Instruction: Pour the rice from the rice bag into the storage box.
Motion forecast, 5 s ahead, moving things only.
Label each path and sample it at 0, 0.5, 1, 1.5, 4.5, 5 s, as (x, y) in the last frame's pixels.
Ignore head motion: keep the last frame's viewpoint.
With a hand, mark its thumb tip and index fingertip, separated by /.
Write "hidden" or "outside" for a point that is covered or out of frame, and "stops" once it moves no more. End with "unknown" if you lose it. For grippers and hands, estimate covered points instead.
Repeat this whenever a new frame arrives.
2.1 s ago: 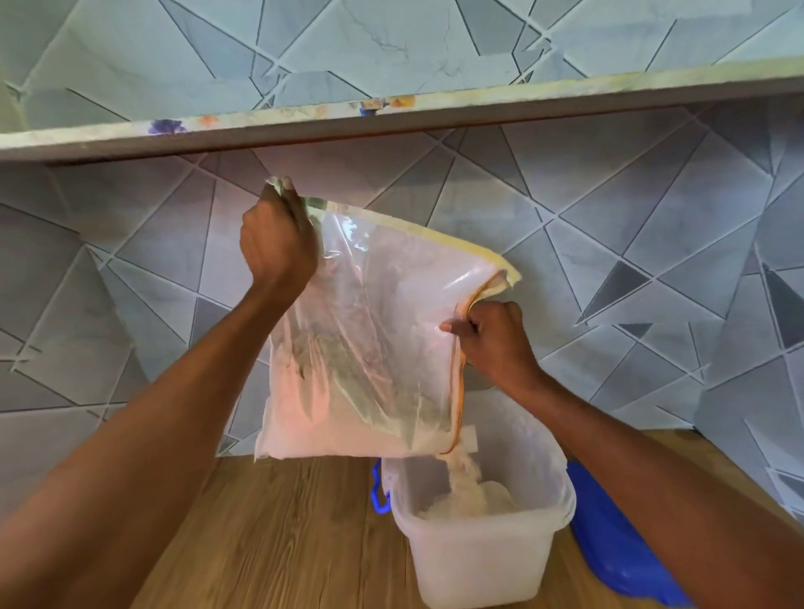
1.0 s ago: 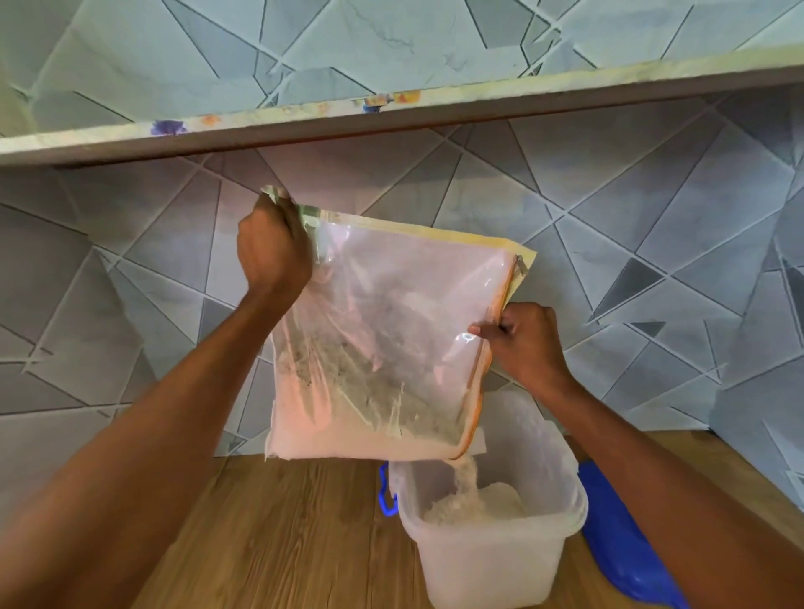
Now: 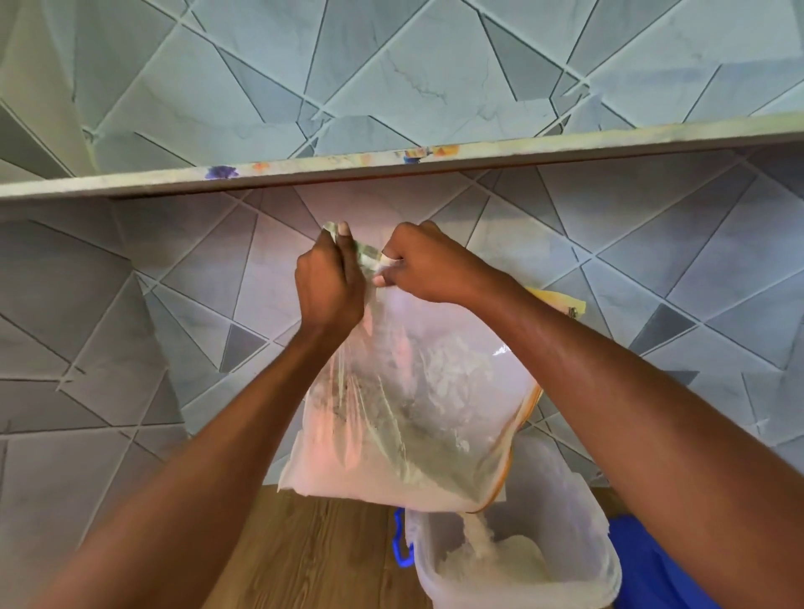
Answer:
clear plastic zip bag: (415, 383) (400, 388) (388, 384) (399, 378) (470, 383) (463, 378)
left hand: (340, 226)/(346, 256) (310, 236)/(327, 270) (282, 478)/(300, 480) (287, 499)/(297, 483) (321, 454)/(325, 454) (333, 460)/(329, 457)
right hand: (371, 278)/(400, 266) (348, 272)/(376, 279) (341, 267)/(360, 268) (357, 261)/(381, 265) (469, 251)/(472, 257) (477, 249)/(480, 259)

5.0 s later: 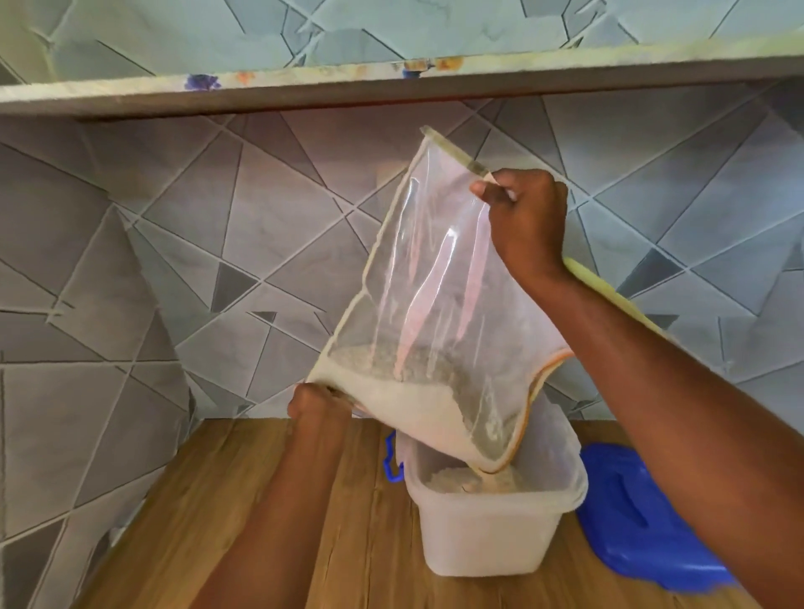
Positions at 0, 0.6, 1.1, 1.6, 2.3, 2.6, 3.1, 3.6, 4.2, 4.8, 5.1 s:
clear plastic zip bag: (455, 314) (471, 325) (464, 317) (465, 315) (465, 307) (462, 315) (472, 303) (466, 319) (472, 312) (467, 309) (462, 318)
left hand: (328, 390)/(324, 388) (337, 392)/(324, 406) (307, 404)/(305, 409) (305, 390)/(306, 395) (300, 367)/(319, 364) (297, 371)/(327, 364) (311, 368)/(329, 367) (305, 378)/(328, 374) (300, 373)/(321, 365) (296, 357)/(314, 355) (294, 358)/(313, 355)
right hand: (476, 181)/(477, 193) (494, 196)/(496, 197) (496, 184)/(494, 189) (496, 190)/(494, 198) (497, 178)/(502, 190) (492, 200)/(492, 217) (520, 186)/(520, 207) (512, 194)/(511, 214) (526, 191)/(526, 210) (518, 191)/(526, 218) (508, 206)/(527, 233)

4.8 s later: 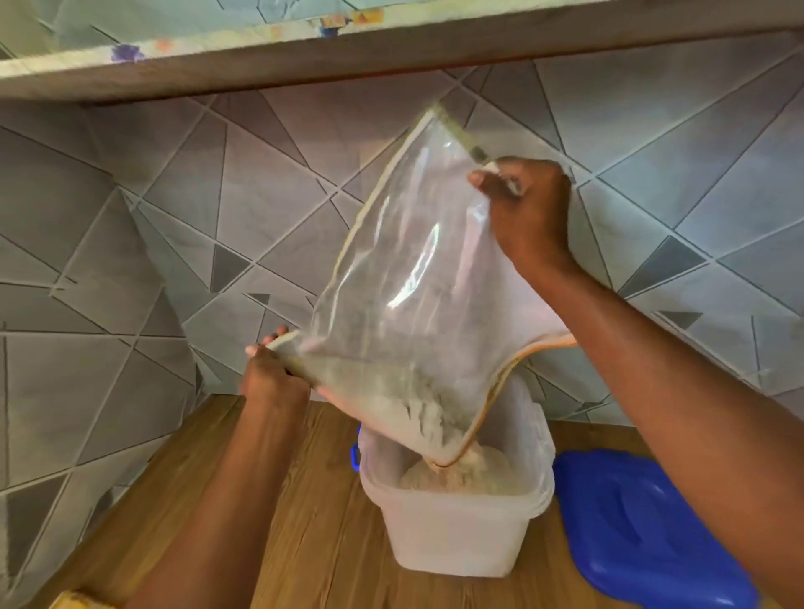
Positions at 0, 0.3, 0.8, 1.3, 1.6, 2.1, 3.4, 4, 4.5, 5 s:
left hand: (260, 338)/(276, 337) (256, 339)/(272, 337) (258, 336)/(275, 331) (256, 340)/(267, 333) (256, 333)/(267, 330) (252, 323)/(271, 315) (265, 309)/(278, 309) (272, 305)/(284, 302) (256, 310)/(271, 305) (249, 314)/(270, 310)
right hand: (470, 164)/(485, 196) (458, 180)/(481, 212) (488, 169)/(500, 197) (495, 172)/(505, 198) (485, 165)/(498, 197) (503, 151)/(505, 180) (493, 182)/(515, 222) (497, 172)/(516, 212) (477, 188)/(517, 213) (469, 180)/(493, 199)

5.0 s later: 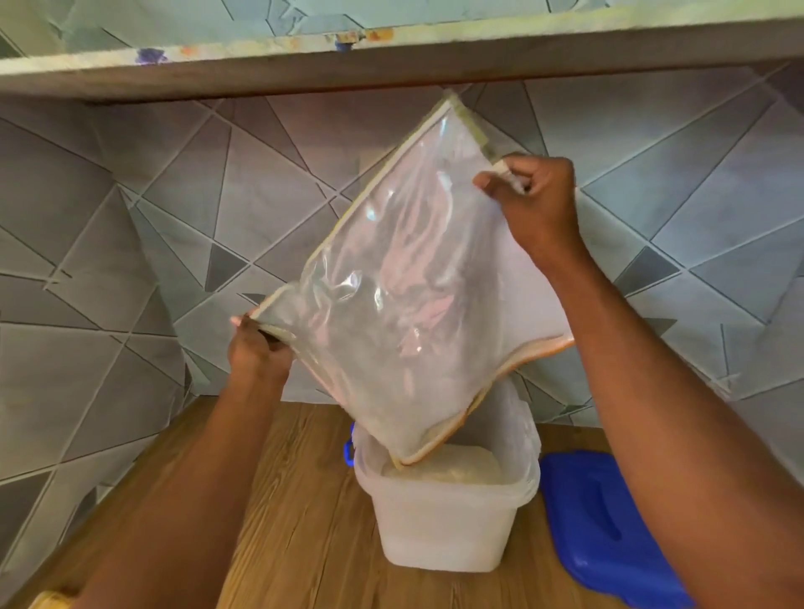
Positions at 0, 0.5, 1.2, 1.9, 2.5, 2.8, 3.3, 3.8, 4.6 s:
clear plastic zip bag: (417, 289) (403, 293) (383, 304) (384, 318) (375, 298) (376, 304) (373, 306) (377, 288) (334, 385)
left hand: (249, 309)/(270, 306) (236, 306)/(260, 305) (211, 320)/(240, 322) (219, 329)/(242, 325) (231, 367)/(235, 366) (222, 332)/(236, 340) (293, 250)/(281, 246) (295, 219)/(295, 246) (202, 262)/(213, 267)
right hand: (466, 185)/(488, 203) (448, 191)/(474, 211) (447, 183)/(438, 194) (436, 197)/(431, 195) (422, 173)/(421, 191) (409, 184)/(416, 203) (393, 185)/(403, 195) (485, 241)/(519, 208) (373, 353)/(363, 340)

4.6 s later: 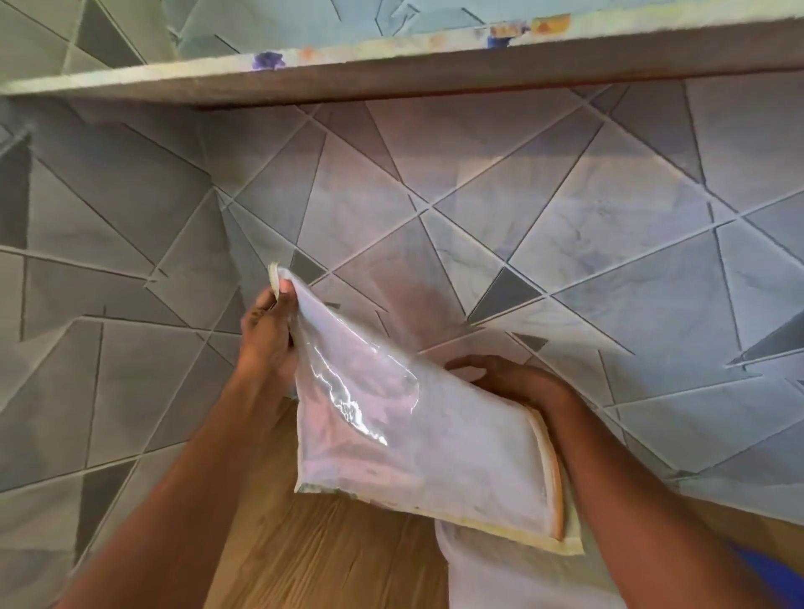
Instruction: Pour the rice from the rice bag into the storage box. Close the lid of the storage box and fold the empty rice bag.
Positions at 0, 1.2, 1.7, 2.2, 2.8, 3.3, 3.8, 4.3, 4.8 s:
clear plastic zip bag: (421, 433) (304, 524) (284, 525) stops
blue plastic box lid: (773, 578) (773, 578) (773, 578) (773, 578) (773, 578) outside outside (784, 541) (582, 489)
left hand: (292, 281)/(303, 286) (211, 528)/(209, 538) (231, 458)/(215, 453) (411, 447)/(419, 436) (671, 576)/(659, 540) outside outside (737, 574)/(754, 554) (460, 452)/(456, 436)
right hand: (459, 391)/(447, 373) (344, 443)/(335, 432) (318, 422)/(320, 416) (488, 447)/(489, 443) outside outside outside outside (679, 465)/(656, 453)

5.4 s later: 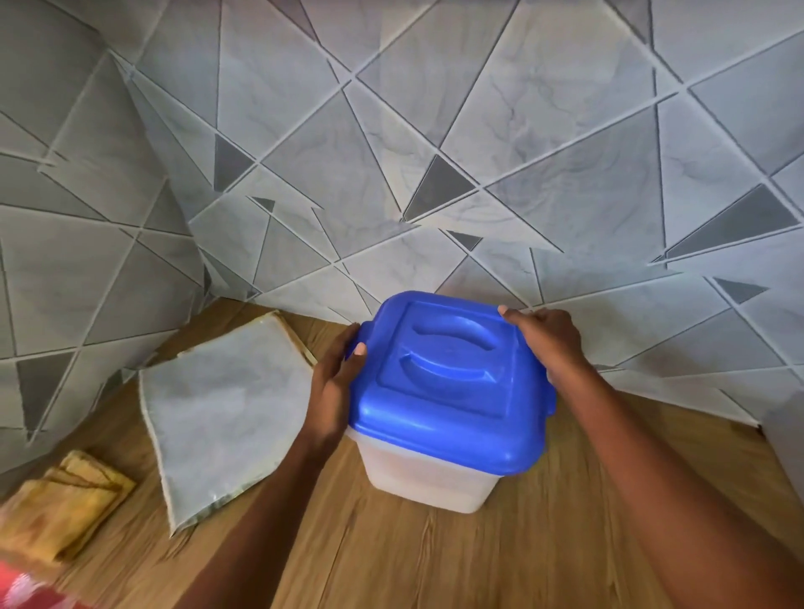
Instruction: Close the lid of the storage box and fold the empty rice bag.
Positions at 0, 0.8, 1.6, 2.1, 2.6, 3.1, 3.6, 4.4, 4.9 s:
translucent plastic storage box: (427, 467) (427, 467) (427, 467) (427, 467) (427, 467) (427, 467) (422, 470) (450, 419) (454, 411)
blue plastic box lid: (450, 374) (442, 374) (444, 374) (445, 374) (443, 374) (443, 373) (443, 372) (467, 334) (472, 324)
left hand: (365, 347)/(362, 327) (387, 343)/(362, 332) (382, 337)/(356, 326) (379, 339)/(355, 327) (384, 348)/(365, 358) (383, 336)/(351, 345) (388, 364)/(359, 326) (412, 326)/(387, 302) (410, 321)/(385, 296)
right hand: (502, 306)/(523, 342) (489, 327)/(527, 340) (496, 343)/(543, 359) (506, 346)/(536, 340) (505, 346)/(536, 333) (507, 345)/(536, 333) (498, 363)/(532, 351) (525, 352)/(553, 335) (527, 347)/(562, 334)

